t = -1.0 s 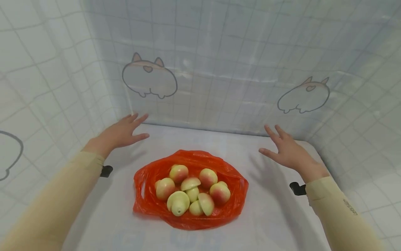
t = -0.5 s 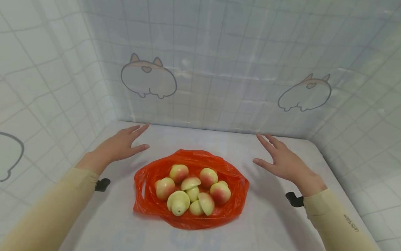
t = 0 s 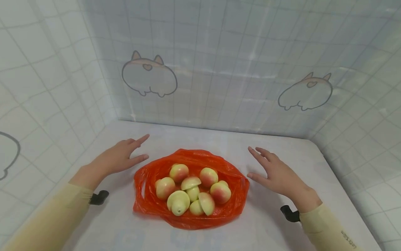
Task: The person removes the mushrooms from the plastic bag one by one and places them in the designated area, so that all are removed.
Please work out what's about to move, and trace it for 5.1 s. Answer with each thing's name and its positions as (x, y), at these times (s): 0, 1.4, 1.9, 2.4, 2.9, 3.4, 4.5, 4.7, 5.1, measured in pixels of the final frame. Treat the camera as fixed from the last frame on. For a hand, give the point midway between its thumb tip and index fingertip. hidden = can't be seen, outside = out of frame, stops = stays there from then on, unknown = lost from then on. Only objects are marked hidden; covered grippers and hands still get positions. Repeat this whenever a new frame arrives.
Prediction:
yellow toy mushroom with pink cap: (221, 192) (221, 192) (220, 194) (221, 196) (221, 195) (224, 188) (230, 182) (231, 180) (242, 170)
left hand: (141, 148) (150, 167) stops
right hand: (245, 163) (215, 194) (215, 197) (214, 200) (212, 199) (214, 192) (222, 186) (223, 184) (235, 173)

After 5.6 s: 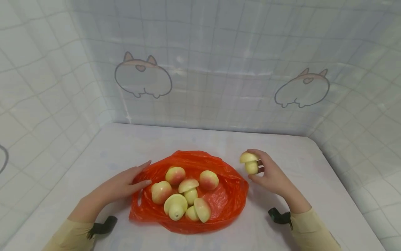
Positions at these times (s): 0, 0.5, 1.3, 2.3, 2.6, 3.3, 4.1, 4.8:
yellow toy mushroom with pink cap: (249, 162) (257, 157) (257, 159) (253, 161) stops

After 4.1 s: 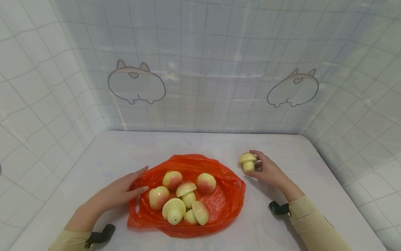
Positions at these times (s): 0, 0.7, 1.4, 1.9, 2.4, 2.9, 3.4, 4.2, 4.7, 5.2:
yellow toy mushroom with pink cap: (206, 183) (206, 183) (206, 183) (206, 183) (206, 183) (206, 183) (206, 183) (204, 183) (207, 187) (207, 191)
right hand: (243, 164) (243, 164) (247, 159) (239, 163) (223, 176) (211, 184) (205, 186) (198, 186) (201, 193) (201, 192)

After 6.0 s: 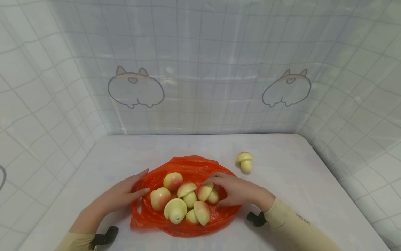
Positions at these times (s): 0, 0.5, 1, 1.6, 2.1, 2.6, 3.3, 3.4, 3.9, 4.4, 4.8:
yellow toy mushroom with pink cap: (207, 193) (207, 194) (207, 194) (211, 187) (215, 180) (227, 170) (242, 164) (245, 163) (255, 158) (266, 154) (269, 156)
right hand: (203, 198) (201, 199) (200, 198) (203, 191) (207, 184) (220, 174) (236, 166) (239, 165) (249, 160) (259, 157) (263, 157)

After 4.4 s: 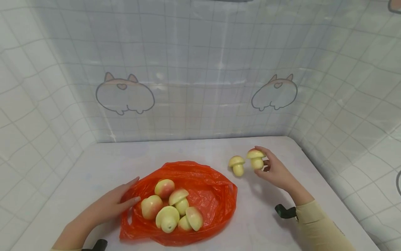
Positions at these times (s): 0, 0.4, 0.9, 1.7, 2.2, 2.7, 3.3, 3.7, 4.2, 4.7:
right hand: (250, 160) (254, 161) (255, 163) (256, 166) (256, 166) (256, 165) (255, 166) (255, 165) (257, 164) (262, 154)

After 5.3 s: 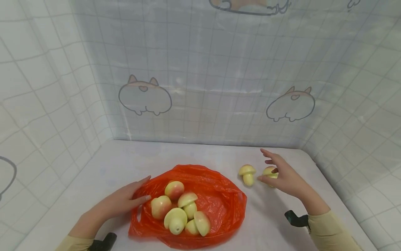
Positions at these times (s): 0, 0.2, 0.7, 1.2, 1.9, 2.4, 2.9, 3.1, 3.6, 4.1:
right hand: (255, 165) (247, 166) (224, 173) (210, 182) (198, 187) (189, 194) (184, 199) (183, 201) (179, 206) (178, 210)

